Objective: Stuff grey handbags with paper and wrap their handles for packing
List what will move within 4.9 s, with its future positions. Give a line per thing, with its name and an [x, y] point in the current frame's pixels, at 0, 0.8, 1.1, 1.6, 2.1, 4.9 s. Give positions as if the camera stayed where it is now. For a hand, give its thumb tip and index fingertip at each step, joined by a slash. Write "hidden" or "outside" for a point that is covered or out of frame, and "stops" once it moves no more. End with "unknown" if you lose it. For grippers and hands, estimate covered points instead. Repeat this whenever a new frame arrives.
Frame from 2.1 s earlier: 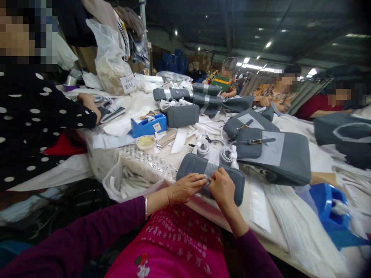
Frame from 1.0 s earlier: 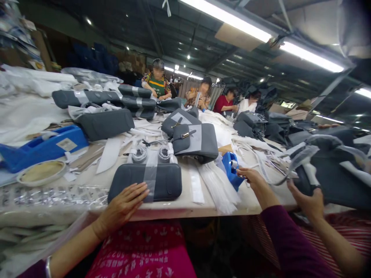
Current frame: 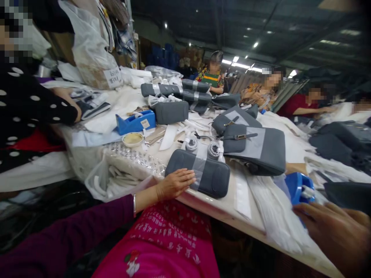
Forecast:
piece of clear tape: [265, 207] [194, 181] [194, 181] [197, 179] [197, 179] hidden
left hand: [188, 187]/[197, 181] [187, 187]/[196, 182] [187, 188]/[196, 181] [188, 186]/[197, 181] [187, 186]/[199, 181] [137, 109]/[134, 109]
right hand: [293, 215]/[295, 218] [196, 171]/[197, 172] [193, 169]/[194, 171] [194, 168]/[191, 160] [217, 132]/[215, 120] unknown

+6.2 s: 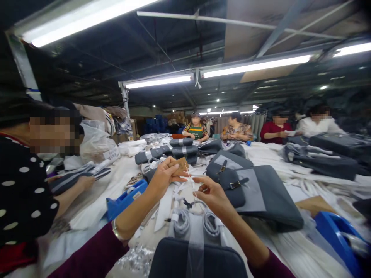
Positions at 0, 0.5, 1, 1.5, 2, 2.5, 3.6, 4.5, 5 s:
small brown hang tag: [181, 166] [203, 180] [230, 226] [237, 234] [241, 240] [251, 252] [232, 250] [207, 219] [202, 212]
left hand: [182, 165]/[177, 166] [206, 180]/[201, 181] [237, 235]/[239, 231] [249, 238]/[242, 244] [264, 247]/[248, 253] [230, 204]/[224, 210] [250, 218]/[248, 216] [202, 207]/[200, 203] [196, 192]/[190, 181]
right hand: [195, 192]/[191, 182] [203, 217]/[199, 220] [243, 227]/[229, 223] [251, 242]/[229, 228] [234, 266]/[228, 216] [247, 244]/[244, 250] [235, 238]/[231, 217] [205, 206]/[205, 209] [192, 185]/[193, 189]

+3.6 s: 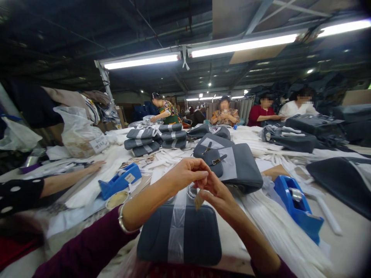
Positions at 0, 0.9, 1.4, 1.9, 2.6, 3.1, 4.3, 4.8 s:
grey backpack with coiled wrapped straps: [179, 225] [179, 225] [179, 225] [179, 225] [179, 225] [179, 225] [186, 224] [175, 210]
small brown hang tag: [199, 201] [189, 189] [186, 186] [186, 186] hidden hidden hidden hidden
left hand: [210, 176]/[210, 176] [186, 182]/[185, 178] [180, 170]/[176, 161] [169, 170]/[170, 167] [139, 151]/[142, 152] [150, 165]/[158, 161] [156, 216]/[155, 206] [153, 203]/[153, 198]
right hand: [200, 192]/[200, 180] [189, 181]/[189, 183] [177, 165]/[178, 168] [178, 168]/[178, 167] [191, 186]/[189, 186] [191, 187]/[190, 187] unknown

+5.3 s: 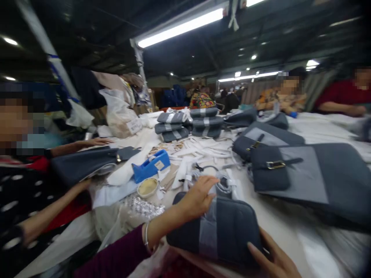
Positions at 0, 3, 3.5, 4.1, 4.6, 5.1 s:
grey backpack with coiled wrapped straps: hidden [187, 185] [187, 185] [187, 185] [212, 212] [213, 206]
grey backpack with buckled pocket: [310, 181] [207, 128] [171, 143] [177, 142] stops
left hand: [215, 197]/[223, 183] [182, 138]/[193, 134] unknown

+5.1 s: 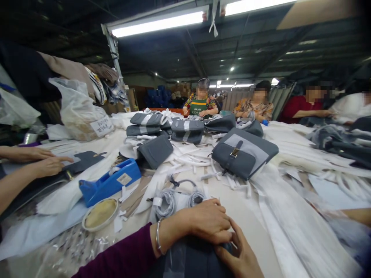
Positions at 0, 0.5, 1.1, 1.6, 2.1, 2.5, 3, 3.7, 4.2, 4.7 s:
grey backpack with coiled wrapped straps: [185, 243] [180, 222] [179, 222] [178, 221] [198, 254] [203, 261] [202, 265] [195, 266] [194, 267] [201, 261]
tapered white foam strip: hidden hidden hidden [213, 144] outside outside [280, 277] stops
right hand: [217, 244]/[226, 216] [225, 186]/[221, 181] [198, 154]/[196, 152] [213, 138]/[210, 136] [294, 259]/[279, 253] [257, 261]/[249, 239] outside/[246, 273] outside outside unknown

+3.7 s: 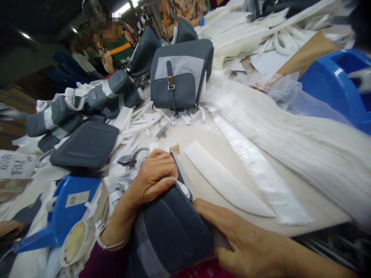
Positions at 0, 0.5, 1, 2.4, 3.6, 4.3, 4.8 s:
grey backpack with coiled wrapped straps: [164, 224] [168, 221] [167, 217] [168, 219] [167, 218] [170, 217] [163, 221]
tapered white foam strip: [225, 183] [225, 183] [225, 183] [225, 183] [225, 183] [225, 189] [208, 198]
left hand: [177, 178]/[174, 185] [182, 180]/[178, 184] [185, 188]/[179, 187] [188, 205]/[191, 183] [185, 200]/[178, 188] stops
right hand: [210, 248]/[190, 239] [197, 261]/[189, 234] unknown

